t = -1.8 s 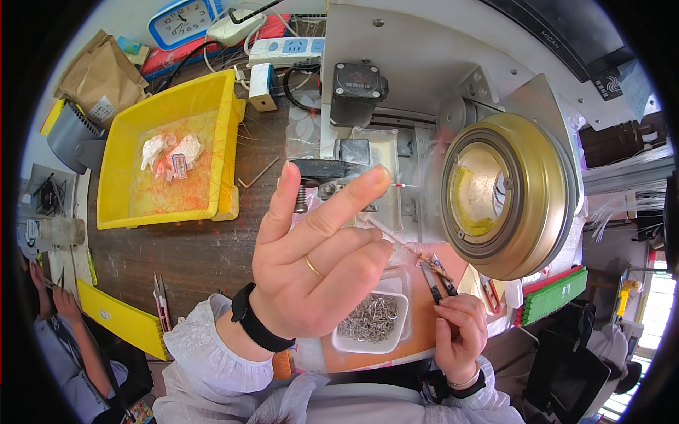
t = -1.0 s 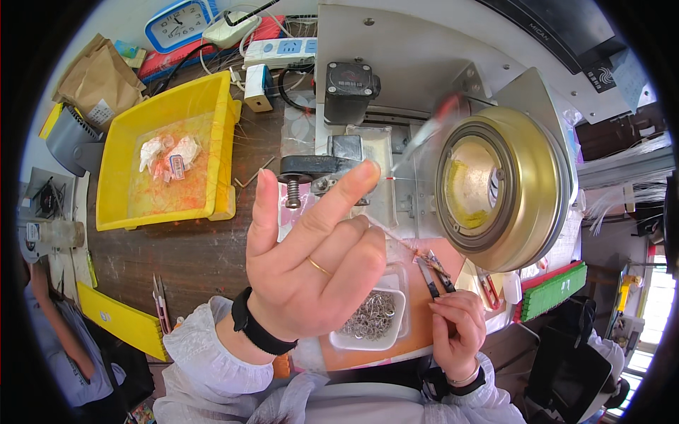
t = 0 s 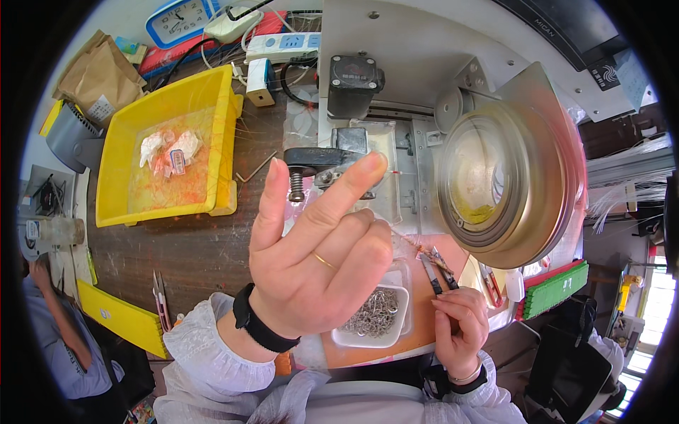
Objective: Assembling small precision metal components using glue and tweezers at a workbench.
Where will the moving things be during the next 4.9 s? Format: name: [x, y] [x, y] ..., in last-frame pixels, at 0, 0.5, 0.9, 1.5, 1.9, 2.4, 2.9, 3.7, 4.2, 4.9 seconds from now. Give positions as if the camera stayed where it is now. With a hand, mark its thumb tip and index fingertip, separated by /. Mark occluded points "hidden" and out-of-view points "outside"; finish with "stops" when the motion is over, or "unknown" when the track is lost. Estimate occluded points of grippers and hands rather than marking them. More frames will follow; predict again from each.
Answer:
black tweezers: [445, 271] [445, 271] [445, 271] [445, 271] [450, 279] [496, 289] [496, 292] [535, 294] [505, 239] [572, 289]
left hand: [366, 227]/[367, 238] [358, 226]/[373, 233] [365, 227]/[371, 235] [359, 212]/[363, 227] [354, 216]/[359, 230] [359, 217]/[363, 234] [360, 215]/[362, 229] [373, 280]/[383, 269] [383, 279]/[391, 267] [377, 280]/[392, 280]
right hand: [437, 310]/[440, 305] [439, 310]/[441, 305] [438, 310]/[439, 304] [447, 302]/[452, 296] [453, 294]/[464, 267] [495, 290]/[484, 263] [479, 293]/[477, 277] [477, 255]/[502, 235] [453, 215]/[464, 195] [537, 276]/[567, 260]

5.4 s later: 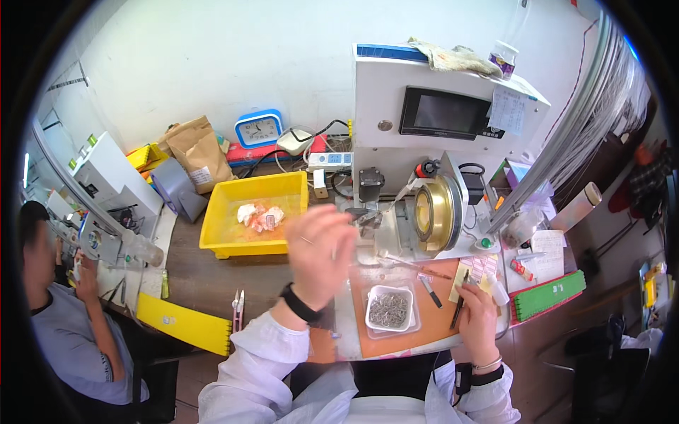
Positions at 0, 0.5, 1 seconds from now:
left hand: [347, 234]/[347, 230] [244, 196]/[240, 206] [269, 187]/[263, 190]
right hand: [469, 307]/[463, 290] [356, 343]/[347, 320] [256, 374]/[258, 360]

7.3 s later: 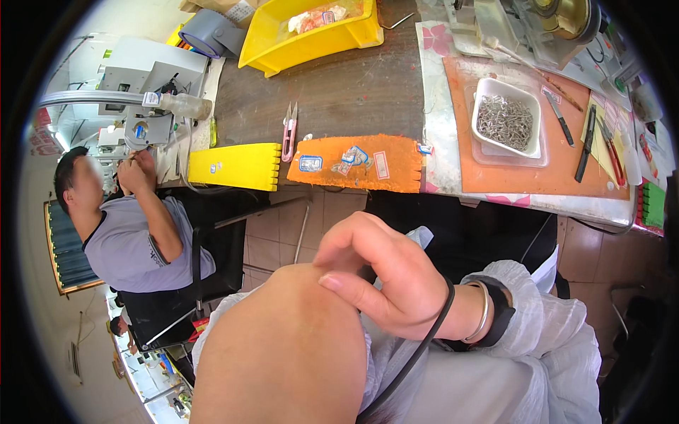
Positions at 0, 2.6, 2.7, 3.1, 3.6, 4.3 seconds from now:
right hand: [326, 282]/[328, 265] [307, 282]/[303, 277] [311, 290]/[303, 281] [314, 275]/[299, 283] [301, 263]/[283, 264] [305, 253]/[286, 259]

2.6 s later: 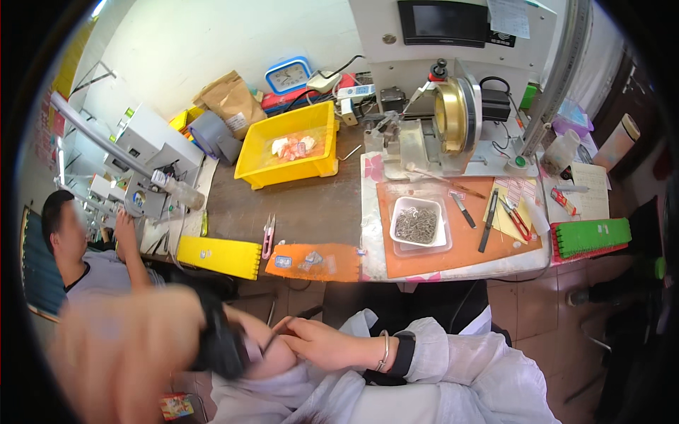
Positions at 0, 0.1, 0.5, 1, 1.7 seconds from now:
right hand: [281, 340]/[276, 339] [283, 347]/[276, 343] [284, 338]/[273, 345] [274, 330]/[260, 332] [279, 322]/[263, 326]

